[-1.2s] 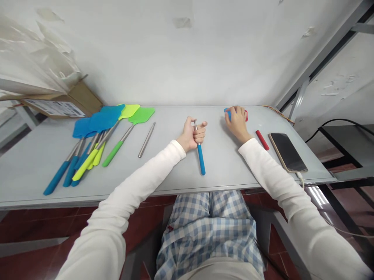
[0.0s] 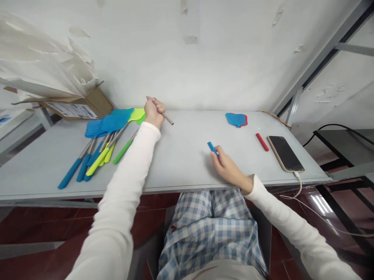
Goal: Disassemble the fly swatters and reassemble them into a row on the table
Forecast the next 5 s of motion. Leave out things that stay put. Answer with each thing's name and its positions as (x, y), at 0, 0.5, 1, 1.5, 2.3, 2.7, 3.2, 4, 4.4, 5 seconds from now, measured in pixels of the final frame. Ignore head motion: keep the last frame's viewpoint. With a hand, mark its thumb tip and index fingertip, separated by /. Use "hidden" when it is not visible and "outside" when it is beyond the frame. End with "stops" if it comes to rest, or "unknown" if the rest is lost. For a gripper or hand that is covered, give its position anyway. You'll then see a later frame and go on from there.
blue handle grip: (213, 149) (255, 134) stops
metal telescopic rod: (162, 114) (168, 130) (155, 135) (160, 136) stops
green swatter head: (141, 119) (141, 119) (141, 119) (141, 119) (157, 100) (215, 101) (231, 103) (214, 116) (225, 116) (236, 116)
green handle grip: (122, 152) (122, 152) (122, 152) (122, 152) (170, 160) (199, 164) (203, 156) (201, 161) (202, 176) (202, 168)
metal telescopic rod: (134, 135) (134, 135) (134, 135) (134, 135) (148, 124) (207, 132) (215, 132) (208, 138) (213, 147) (204, 141)
left hand: (156, 93)/(158, 98) (171, 142)/(171, 127) (156, 143)/(152, 139) (156, 137)/(150, 136) (150, 131)/(146, 127) (214, 139)/(212, 131) (222, 124)/(216, 134) (215, 126)/(213, 131) (219, 131)/(216, 139) (207, 127)/(201, 136)
right hand: (210, 151)/(212, 153) (256, 137)/(258, 134) (254, 137)/(258, 130) (222, 129)/(222, 124) (208, 134)/(204, 134) (224, 99)/(214, 106) (223, 105)/(222, 112) (216, 111)/(215, 112) unknown

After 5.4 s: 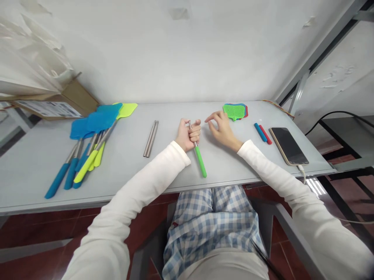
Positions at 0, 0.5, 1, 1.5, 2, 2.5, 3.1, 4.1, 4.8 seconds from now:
green handle grip: (201, 162) (198, 132) (198, 146) (250, 123) (254, 128) (256, 132) stops
metal telescopic rod: (192, 133) (186, 120) (183, 127) (168, 138) (167, 134) (161, 132) (147, 145) stops
neon yellow swatter head: (127, 110) (127, 110) (127, 110) (127, 110) (127, 110) (127, 110) (127, 110) (226, 102) (213, 94)
neon yellow handle grip: (86, 166) (86, 166) (86, 166) (86, 166) (86, 166) (86, 166) hidden hidden (196, 161)
metal telescopic rod: (107, 135) (107, 135) (107, 135) (107, 135) (107, 135) (107, 135) (108, 130) (201, 134) (204, 132)
left hand: (192, 119)/(194, 122) (177, 112)/(183, 115) (170, 102)/(163, 115) (176, 126)/(171, 118) (168, 135)/(160, 126) (162, 138)/(152, 130) (110, 137)/(103, 136) (191, 154)/(195, 142) (210, 111)/(210, 117)
right hand: (210, 121)/(207, 122) (198, 137)/(199, 135) (197, 147)/(203, 159) (249, 129)/(250, 124) (249, 133)/(253, 126) (250, 126)/(247, 122) (256, 135)/(252, 133) (231, 107)/(221, 106) (214, 105)/(215, 104)

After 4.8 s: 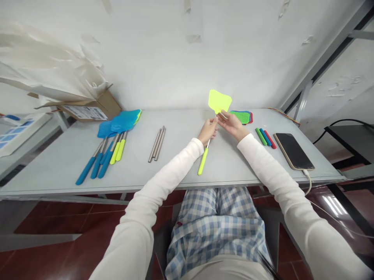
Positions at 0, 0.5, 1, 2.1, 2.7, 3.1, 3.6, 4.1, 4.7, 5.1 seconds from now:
neon yellow swatter head: (220, 101) (226, 103) (225, 102) (253, 81) (233, 99) (220, 108) (221, 105) (261, 85) (236, 118) (236, 118)
neon yellow handle grip: (203, 161) (200, 163) (204, 165) (179, 203) (175, 191) (187, 181) (197, 187) (180, 196) (207, 188) (216, 158)
metal telescopic rod: (211, 135) (213, 135) (214, 137) (217, 141) (208, 140) (205, 144) (209, 147) (195, 148) (203, 142) (199, 122)
left hand: (217, 116)/(216, 121) (222, 119)/(217, 127) (223, 120)/(218, 129) (220, 142)/(209, 153) (218, 133)/(207, 140) (220, 125)/(211, 134) (223, 117)/(217, 129) (214, 123)/(203, 136) (205, 106)/(203, 119) (188, 93)/(192, 102)
right hand: (220, 111)/(221, 110) (222, 118)/(224, 113) (216, 108)/(217, 114) (255, 80)/(248, 81) (231, 98)/(223, 100) (219, 106)/(208, 113) (220, 103)/(212, 111) (265, 84)/(258, 90) (241, 110)/(254, 104) (206, 137)/(202, 148)

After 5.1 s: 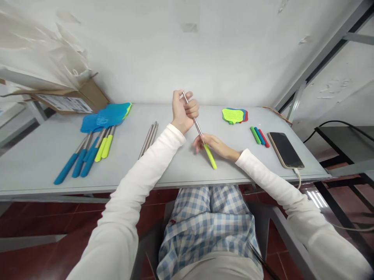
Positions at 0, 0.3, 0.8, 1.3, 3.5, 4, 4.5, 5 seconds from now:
neon yellow handle grip: (210, 156) (213, 138) (203, 140) (243, 135) (251, 135) stops
metal telescopic rod: (194, 119) (195, 111) (188, 110) (166, 113) (151, 142) stops
left hand: (183, 88)/(186, 97) (194, 94)/(194, 106) (198, 103)/(189, 112) (172, 97)/(167, 101) unknown
right hand: (200, 135)/(196, 146) (200, 130)/(201, 133) (191, 130)/(196, 139) (240, 119)/(239, 122) unknown

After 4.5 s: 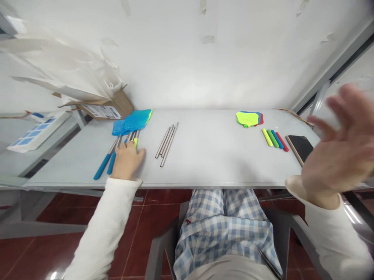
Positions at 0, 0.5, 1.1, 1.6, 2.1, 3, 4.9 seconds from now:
neon yellow swatter head: (150, 115) (152, 118) (220, 110) (223, 112) (222, 115) hidden (245, 118)
neon yellow handle grip: (136, 142) (140, 146) (216, 159) (207, 155) (204, 159) (203, 164) (262, 133)
metal telescopic rod: (137, 134) (145, 131) (219, 133) (215, 134) (213, 136) (211, 137) (156, 139)
left hand: (142, 148)/(136, 144) (146, 145)/(146, 141) (219, 153)/(214, 146) (222, 126)/(220, 132) (222, 126)/(218, 132) (213, 131)/(212, 134) (164, 134)/(157, 125)
right hand: (264, 161)/(258, 142) (232, 155)/(224, 149) (218, 119)/(217, 121) (220, 117)/(221, 122) (218, 120)/(219, 127) unknown

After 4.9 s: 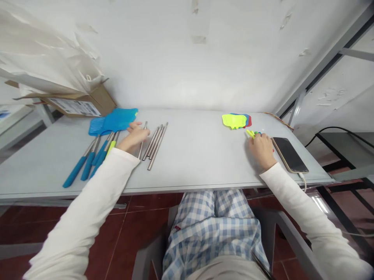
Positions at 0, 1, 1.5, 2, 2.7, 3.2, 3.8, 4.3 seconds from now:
metal telescopic rod: (143, 140) (150, 131) (147, 140) stops
blue swatter head: (120, 120) (120, 120) (120, 120) (123, 122) (209, 100) (222, 97) (248, 100) (250, 124)
blue handle grip: (98, 164) (98, 164) hidden hidden (185, 151) (205, 142) (199, 148) (201, 138)
metal telescopic rod: (109, 142) (109, 142) (116, 135) (111, 138) (194, 130) (213, 119) (200, 118) (187, 119)
left hand: (152, 135)/(145, 125) (157, 143)/(151, 136) (123, 136)/(115, 133) (118, 141)/(111, 140) (204, 117)/(206, 124) (217, 110)/(217, 116) (201, 109)/(199, 116) (182, 106)/(183, 119)
right hand: (253, 139)/(255, 140) (209, 138)/(209, 138) (211, 140)/(208, 139) (211, 141)/(208, 140) (214, 114)/(206, 121) (220, 92)/(220, 97) (247, 96)/(252, 95) (248, 122)/(256, 117)

